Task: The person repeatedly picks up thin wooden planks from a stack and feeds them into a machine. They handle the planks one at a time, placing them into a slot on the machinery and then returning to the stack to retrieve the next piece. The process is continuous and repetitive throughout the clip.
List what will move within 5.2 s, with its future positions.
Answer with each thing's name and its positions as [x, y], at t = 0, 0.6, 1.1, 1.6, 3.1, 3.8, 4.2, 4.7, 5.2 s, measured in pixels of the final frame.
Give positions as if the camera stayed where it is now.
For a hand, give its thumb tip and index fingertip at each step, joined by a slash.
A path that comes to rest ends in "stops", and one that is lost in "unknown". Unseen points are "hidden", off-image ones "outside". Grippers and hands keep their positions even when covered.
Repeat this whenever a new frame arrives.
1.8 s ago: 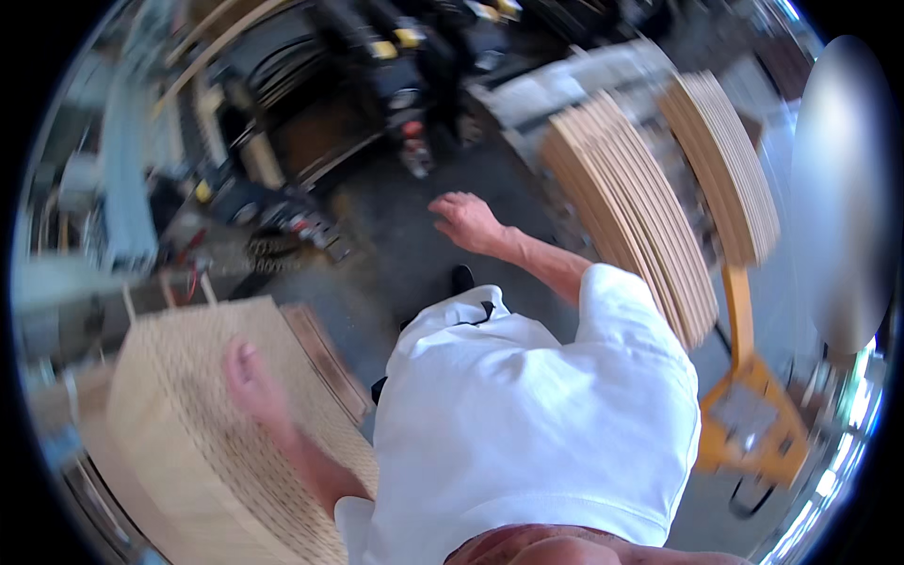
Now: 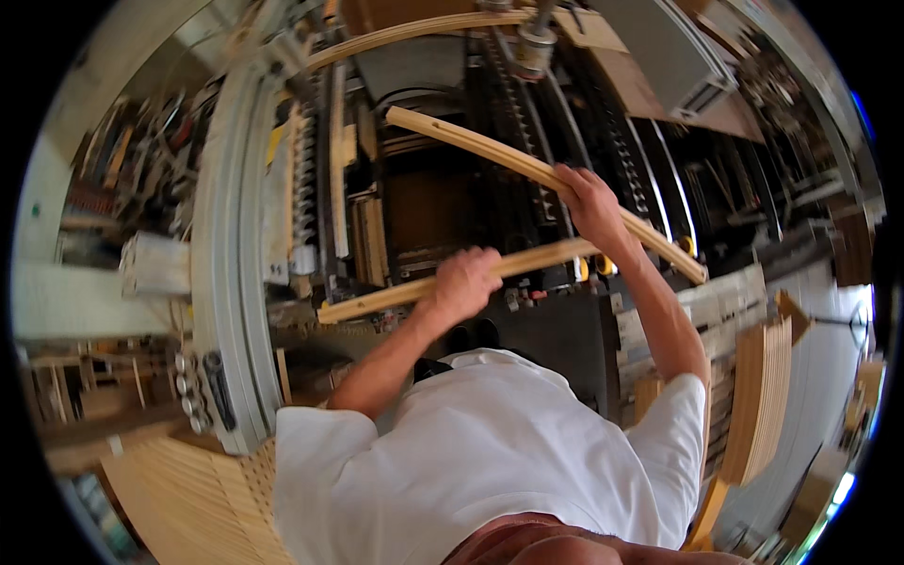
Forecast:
curved wooden plank: [459, 277] [438, 353] [419, 391] [414, 491] outside hidden hidden hidden hidden
curved wooden plank: [558, 181] [449, 55] [434, 61] [437, 62] [435, 50] [435, 50] [435, 50] [437, 67] [458, 213]
curved wooden plank: hidden hidden hidden hidden hidden [660, 448] [659, 451] [686, 390] [581, 152]
left hand: [495, 277]/[492, 258] [432, 381]/[414, 368] [425, 387]/[412, 387] [427, 458]/[404, 453] outside [500, 427]/[502, 413] [537, 327]/[539, 314] [451, 87]/[443, 65] [489, 216]/[486, 202]
right hand: [567, 192]/[559, 168] [445, 61]/[445, 51] [430, 64]/[429, 59] [432, 67]/[433, 55] [463, 401]/[460, 389] [659, 442]/[668, 437] [658, 454]/[666, 451] [682, 419]/[693, 406] [589, 167]/[572, 143]

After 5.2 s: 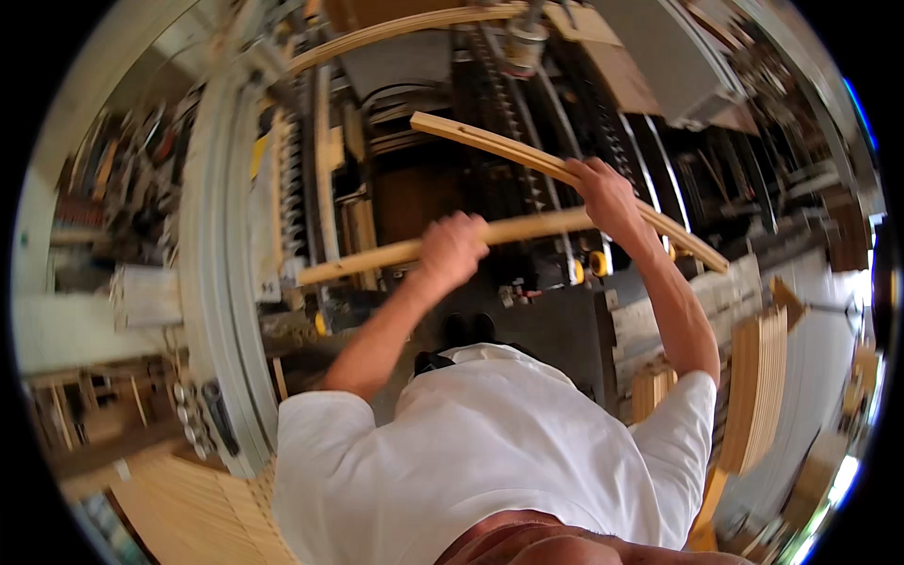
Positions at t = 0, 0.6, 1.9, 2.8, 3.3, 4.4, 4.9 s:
curved wooden plank: [449, 242] [437, 366] outside outside hidden hidden hidden
curved wooden plank: [579, 177] [437, 82] [371, 187] stops
curved wooden plank: hidden hidden hidden hidden hidden [644, 480] [646, 363]
left hand: [482, 246]/[478, 232] [443, 382]/[427, 368] outside outside outside [549, 262]/[549, 248] [470, 96]/[466, 67]
right hand: [586, 189]/[568, 164] [425, 88]/[422, 82] [349, 158]/[346, 140] [460, 386]/[457, 376] [476, 391]/[472, 375] [634, 484]/[641, 481] [643, 383]/[657, 363]

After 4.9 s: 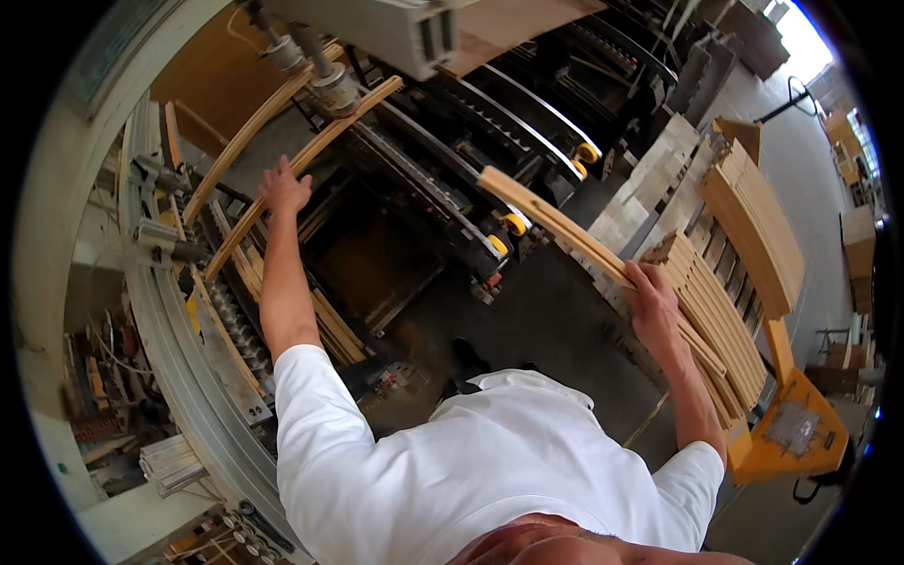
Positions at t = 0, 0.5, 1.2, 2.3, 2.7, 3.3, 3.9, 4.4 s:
curved wooden plank: [290, 169] [433, 320] [449, 416] outside outside outside outside hidden
curved wooden plank: [621, 271] [394, 172] [301, 172] [284, 181] [297, 169] stops
left hand: [306, 175]/[286, 156] [441, 316]/[429, 302] [451, 429]/[431, 427] outside outside outside outside outside
right hand: [631, 293]/[629, 265] [389, 182]/[365, 178] [295, 186]/[283, 181] [258, 201]/[250, 182] [336, 400]/[327, 396] [511, 371]/[514, 367] [532, 361]/[535, 359] [566, 397]/[559, 384]

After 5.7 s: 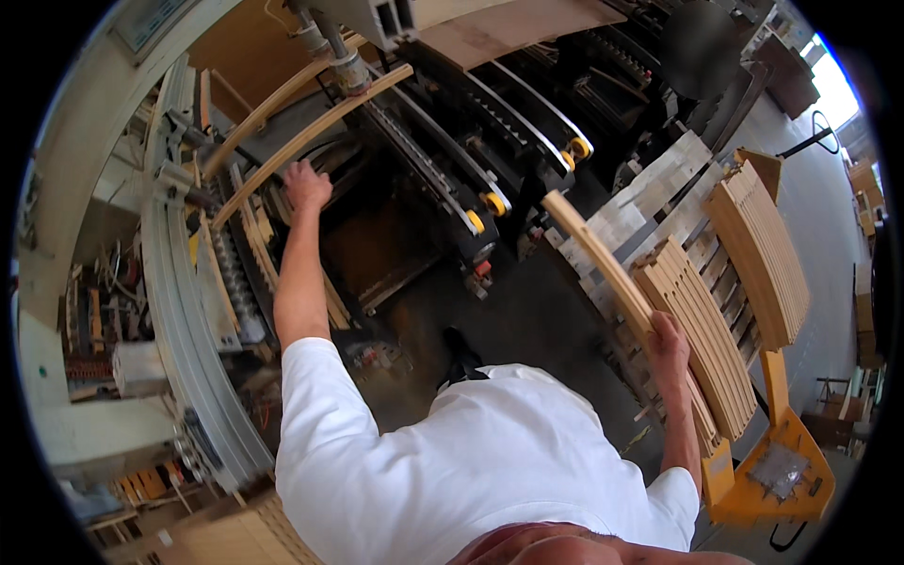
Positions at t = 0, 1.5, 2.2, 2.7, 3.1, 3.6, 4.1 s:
curved wooden plank: [299, 141] [388, 378] [345, 403] outside outside [208, 521] hidden
curved wooden plank: [647, 318] [302, 143] [307, 139] [291, 146] stops
left hand: [323, 175]/[305, 159] [412, 398]/[392, 397] [405, 458]/[384, 459] outside outside [198, 520]/[210, 523] [163, 531]/[159, 522]
right hand: [656, 335]/[655, 316] [294, 153]/[293, 147] [298, 148]/[296, 146] [275, 169]/[272, 155] [305, 243]/[300, 236] [441, 261]/[437, 252] [525, 307]/[521, 296]

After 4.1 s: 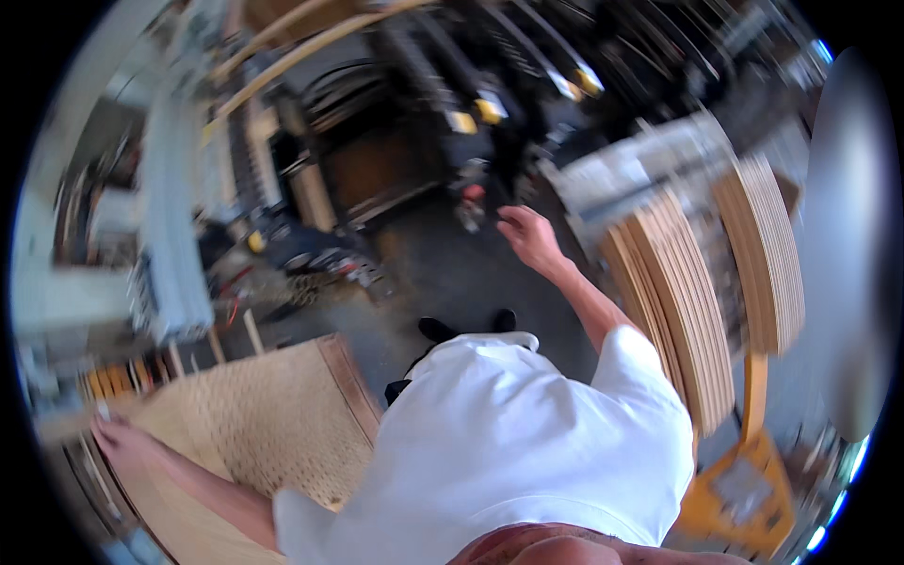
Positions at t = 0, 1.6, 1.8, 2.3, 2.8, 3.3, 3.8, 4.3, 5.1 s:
curved wooden plank: [304, 51] [304, 58] [343, 118] [377, 225] [374, 240] [367, 251] [373, 249] [384, 257] [358, 310]
curved wooden plank: hidden [549, 163] [461, 84] [386, 74] [370, 73] [385, 65] [385, 62] [331, 74] [309, 55]
left hand: [98, 421]/[97, 414] [321, 65]/[311, 57] [369, 123]/[357, 115] [415, 228]/[410, 218] [413, 240]/[403, 236] [403, 252]/[394, 246] [410, 247]/[399, 246] [416, 252]/[406, 253] [383, 301]/[376, 304]
right hand: [502, 227]/[500, 216] [551, 166]/[547, 141] [455, 74]/[442, 58] [339, 52]/[338, 43] [339, 28]/[349, 28] [347, 28]/[355, 26] [335, 41]/[335, 36] [309, 83]/[290, 82] [293, 62]/[282, 65]

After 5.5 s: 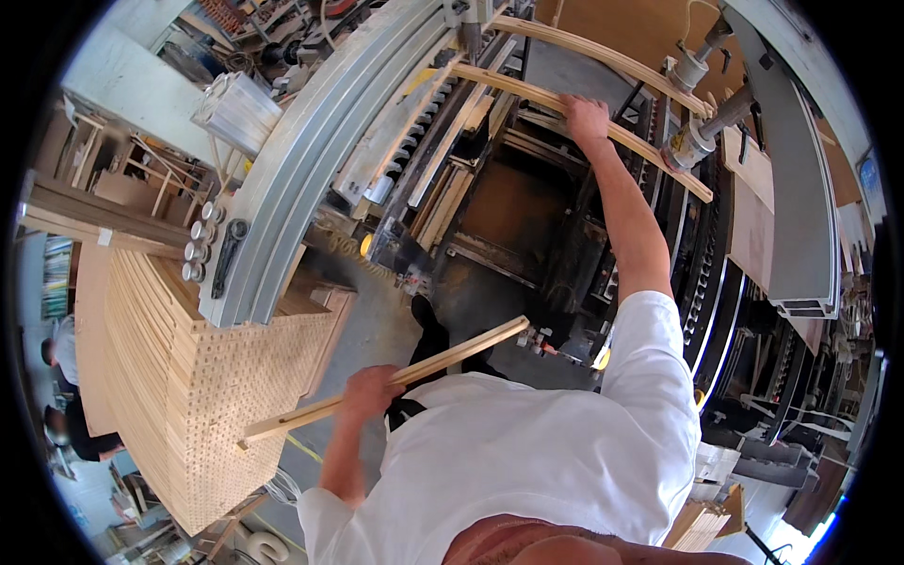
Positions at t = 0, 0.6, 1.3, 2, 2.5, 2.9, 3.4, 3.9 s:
curved wooden plank: [388, 380] [261, 453] [155, 268] hidden hidden hidden hidden hidden
curved wooden plank: [590, 117] [583, 114] [598, 115] [598, 115] [598, 115] [598, 115] [598, 115] [575, 176]
curved wooden plank: hidden hidden hidden hidden [529, 550] [527, 543] [562, 530] [645, 387]
left hand: [403, 390]/[397, 376] [265, 512]/[256, 493] [139, 251]/[147, 263] [135, 279]/[147, 265] [491, 465]/[496, 457] [516, 441]/[520, 435] [593, 176]/[599, 157] [582, 195]/[582, 178]
right hand: [573, 110]/[560, 98] [541, 96]/[542, 76] [494, 353]/[499, 339] [517, 455]/[528, 445] [517, 546]/[533, 548] [515, 548]/[529, 547] [544, 548]/[562, 545] [636, 413]/[654, 398]

